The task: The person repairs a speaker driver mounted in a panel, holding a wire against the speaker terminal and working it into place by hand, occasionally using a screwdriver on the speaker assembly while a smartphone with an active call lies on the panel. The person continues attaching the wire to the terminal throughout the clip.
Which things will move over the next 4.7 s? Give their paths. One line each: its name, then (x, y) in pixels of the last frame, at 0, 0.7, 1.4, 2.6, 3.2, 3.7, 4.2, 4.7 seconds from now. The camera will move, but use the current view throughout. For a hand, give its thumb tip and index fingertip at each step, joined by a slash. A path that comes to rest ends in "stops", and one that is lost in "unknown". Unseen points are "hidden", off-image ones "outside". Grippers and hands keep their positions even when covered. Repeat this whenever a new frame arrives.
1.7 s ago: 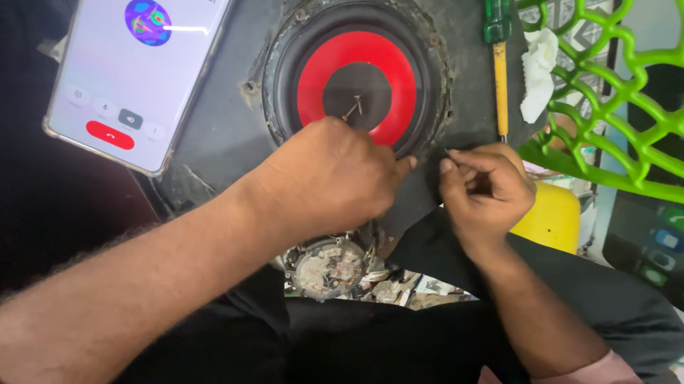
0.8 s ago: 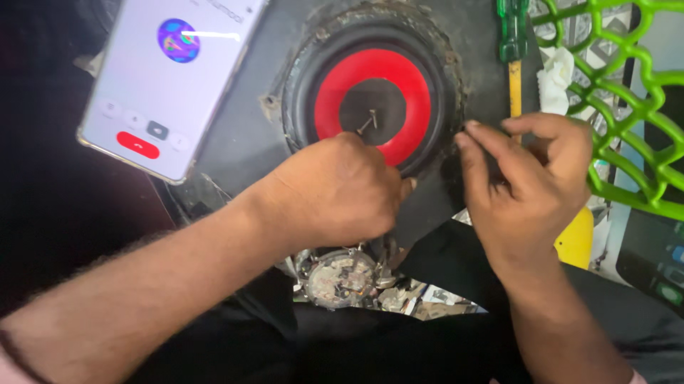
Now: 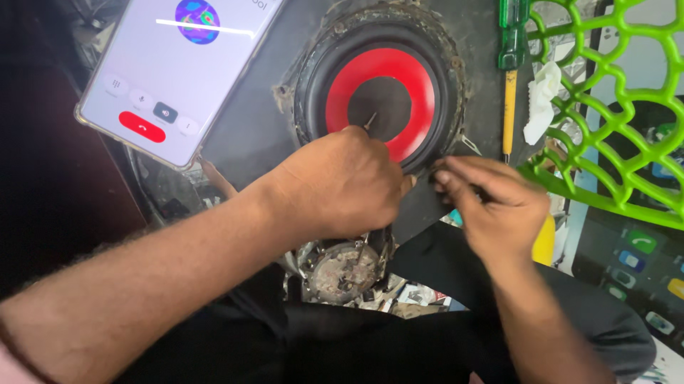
green-handled screwdriver with yellow shaft: (511, 70) (511, 70) (511, 70) (520, 45) (608, 254) (573, 272) (551, 260) (555, 252)
small metal screw: (434, 173) (414, 173) (414, 162) hidden hidden hidden hidden hidden
left hand: (378, 194)/(370, 185) (375, 191)/(369, 180) (374, 184)/(365, 173) (394, 173)/(393, 168) (412, 183)/(408, 167) (409, 174)/(403, 174) stops
right hand: (446, 173)/(449, 159) (421, 183)/(424, 173) (419, 168)/(429, 154) (498, 8)/outside (672, 281)/outside (619, 290)/outside (628, 281)/outside (657, 283)/outside

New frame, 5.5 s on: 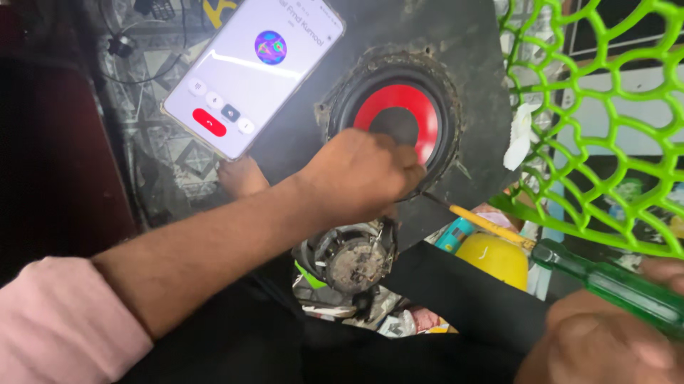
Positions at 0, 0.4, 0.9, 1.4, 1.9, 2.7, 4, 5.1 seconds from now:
green-handled screwdriver with yellow shaft: (547, 253) (550, 257) (553, 251) (536, 241) (528, 237) (521, 241) (506, 255) (516, 241)
left hand: (388, 213)/(406, 179) (390, 219)/(392, 185) (384, 224)/(381, 189) (384, 222)/(381, 189) (385, 222)/(379, 193) (387, 220)/(408, 194) (379, 228)/(410, 197) (380, 226)/(408, 196)
right hand: (615, 299)/(647, 288) (640, 320)/(675, 301) (662, 309)/outside (612, 299)/(663, 289) (612, 286)/(665, 284) (593, 289)/(638, 280) (541, 286)/(564, 244) (546, 275)/(609, 289)

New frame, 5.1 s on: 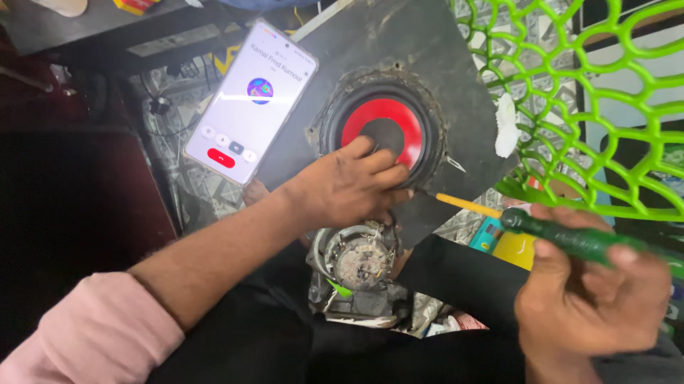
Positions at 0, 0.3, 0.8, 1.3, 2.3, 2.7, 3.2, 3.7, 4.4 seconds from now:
green-handled screwdriver with yellow shaft: (513, 220) (504, 223) (489, 235) (558, 268) (477, 84) (470, 94) stops
thin metal wire pin: (454, 163) (454, 163) (454, 163) (454, 163) (454, 163) (454, 163) (451, 162) (443, 171) (336, 139)
small metal screw: hidden hidden (372, 150) (364, 135) hidden hidden hidden hidden hidden
left hand: (385, 223)/(407, 193) (367, 169)/(396, 155) (362, 155)/(375, 131) (360, 141)/(358, 135) (315, 202)/(325, 149) (301, 198)/(319, 148) (304, 198)/(320, 153) (312, 196)/(322, 147) (313, 204)/(325, 154)
right hand: (541, 247)/(598, 251) (569, 262)/(594, 270) (499, 260)/(563, 272) (595, 296)/(617, 280) (456, 95)/(474, 38) (463, 99)/(479, 64) (454, 168)/(462, 158) (449, 186)/(449, 152) (353, 144)/(351, 129)

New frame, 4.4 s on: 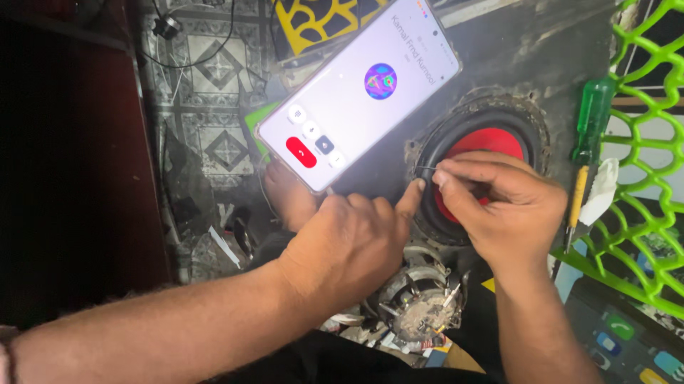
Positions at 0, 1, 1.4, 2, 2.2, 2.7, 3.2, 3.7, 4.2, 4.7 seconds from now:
thin metal wire pin: (427, 167) (427, 162) (430, 168) (425, 166) (424, 164) (427, 167) (422, 176) (433, 173) (466, 157) (468, 164)
left hand: (378, 236)/(408, 182) (379, 236)/(412, 180) (380, 235)/(411, 182) (379, 232)/(413, 183) (378, 231)/(412, 183) (380, 240)/(412, 192) (376, 248)/(411, 199) (374, 244)/(411, 201) (377, 240)/(413, 198) (382, 223)/(414, 175)
right hand: (446, 179)/(452, 163) (446, 184)/(437, 162) (447, 181)/(440, 166) (443, 181)/(436, 165) (444, 179)/(435, 162) (449, 182)/(441, 167) (441, 187)/(433, 173) (454, 187)/(439, 169) (479, 164)/(427, 160) (475, 184)/(439, 168)

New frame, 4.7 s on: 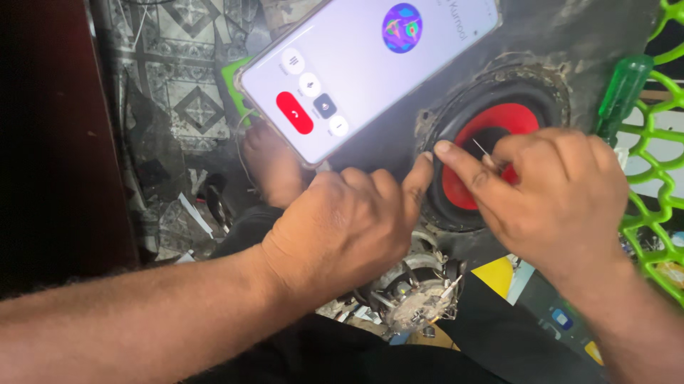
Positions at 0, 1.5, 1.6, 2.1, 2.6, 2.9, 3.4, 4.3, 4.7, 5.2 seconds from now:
thin metal wire pin: (481, 147) (537, 212) (536, 212) (535, 209) (424, 200) (423, 201) (418, 196) (429, 202) stops
left hand: (379, 208)/(420, 155) (354, 241)/(412, 199) (359, 237)/(411, 196) (359, 240)/(409, 197) (355, 233)/(400, 169) (359, 231)/(395, 169) (365, 231)/(396, 166) stops
right hand: (483, 169)/(448, 149) (527, 216)/(555, 208) (528, 216)/(555, 208) (527, 212)/(564, 205) (437, 213)/(441, 201) (438, 215)/(436, 198) (430, 211)/(428, 191) (439, 219)/(438, 196) (438, 216)/(437, 196) (432, 215)/(427, 197)

